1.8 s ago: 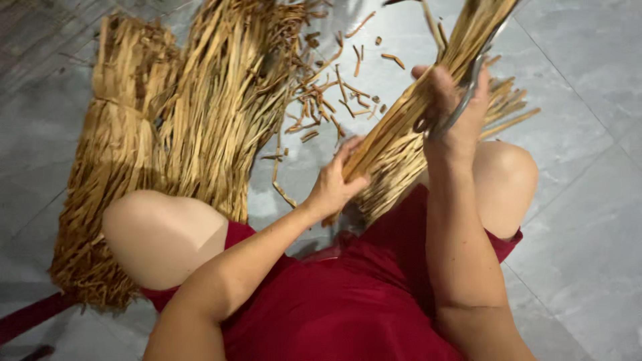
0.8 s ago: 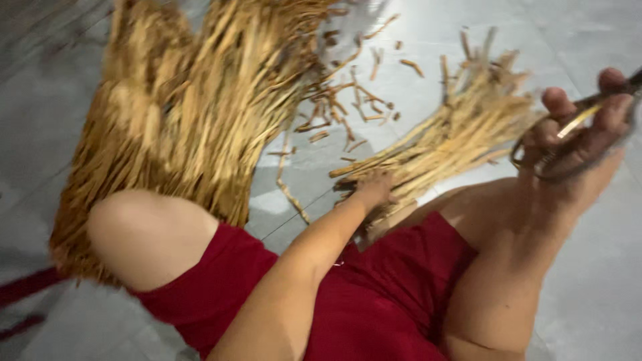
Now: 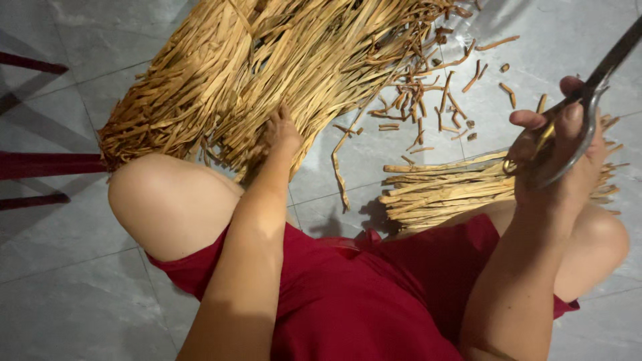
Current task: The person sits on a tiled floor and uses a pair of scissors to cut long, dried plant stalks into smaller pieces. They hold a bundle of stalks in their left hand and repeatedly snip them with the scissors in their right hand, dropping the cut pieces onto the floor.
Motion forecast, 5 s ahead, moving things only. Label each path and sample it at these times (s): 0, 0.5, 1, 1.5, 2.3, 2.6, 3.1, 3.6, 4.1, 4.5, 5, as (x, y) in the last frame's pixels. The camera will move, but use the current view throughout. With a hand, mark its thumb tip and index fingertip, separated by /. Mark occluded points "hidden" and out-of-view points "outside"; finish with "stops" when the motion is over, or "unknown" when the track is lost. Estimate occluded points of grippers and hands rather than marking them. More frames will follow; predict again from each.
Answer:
metal scissors: (576, 110) (582, 106) (583, 107) (582, 111) (493, 97) (464, 98) hidden hidden hidden (473, 153) (568, 121)
bunch of dried stalks: hidden (300, 71) (318, 38) (298, 37) (280, 23) (323, 49) (388, 78) (393, 52) (460, 114) (462, 85) (412, 74)
left hand: (295, 132)/(279, 104) (284, 123)/(281, 117) (315, 81)/(308, 74) (309, 47)/(317, 32) (294, 16)/(302, 12) (327, 32)/(333, 36) (405, 56)/(414, 70) (449, 71)/(459, 68) (465, 128)/(472, 39) (443, 115)/(453, 86) (414, 101)/(421, 115)
right hand: (574, 109)/(565, 93) (575, 110)/(566, 96) (576, 114)/(569, 94) (574, 118)/(570, 96) (463, 111)/(471, 95) (430, 122)/(448, 101) (374, 124)/(410, 79) (418, 127)/(451, 85) (437, 129)/(459, 88) (457, 133)/(465, 88) (522, 129)/(538, 92)

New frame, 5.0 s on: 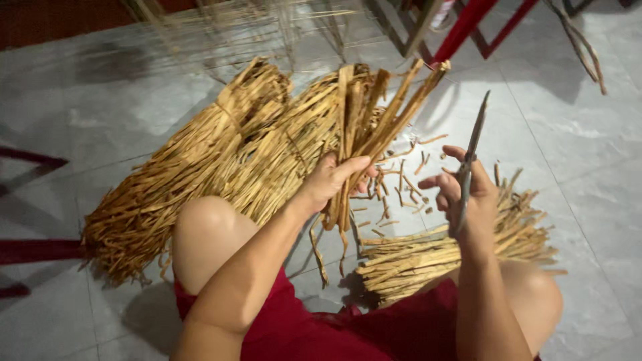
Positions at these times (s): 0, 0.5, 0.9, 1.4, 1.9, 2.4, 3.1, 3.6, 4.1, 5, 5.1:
metal scissors: (468, 165) (457, 168) (436, 156) (509, 147) (508, 157) (459, 161) (442, 163) (484, 157) (461, 181) (443, 175) (456, 181)
bunch of dried stalks: (361, 140) (387, 140) (398, 144) (398, 164) (389, 154) (361, 124) (370, 140) (360, 131) (367, 142) (364, 157) (363, 158)
left hand: (365, 158)/(372, 169) (383, 170)/(385, 166) (385, 180)/(384, 174) (389, 193)/(395, 185) (384, 176)/(387, 169) (356, 142)/(361, 147) (359, 157)/(358, 161) (355, 153)/(349, 160) (358, 176)/(351, 166) (365, 186)/(365, 161) (365, 188)/(366, 161)
right hand: (441, 173)/(447, 148) (415, 173)/(431, 147) (407, 161)/(430, 138) (456, 153)/(490, 140) (454, 163)/(484, 140) (433, 186)/(450, 142) (419, 187)/(435, 159) (453, 171)/(469, 142) (438, 185)/(451, 149) (427, 192)/(439, 153) (431, 189)/(443, 150)

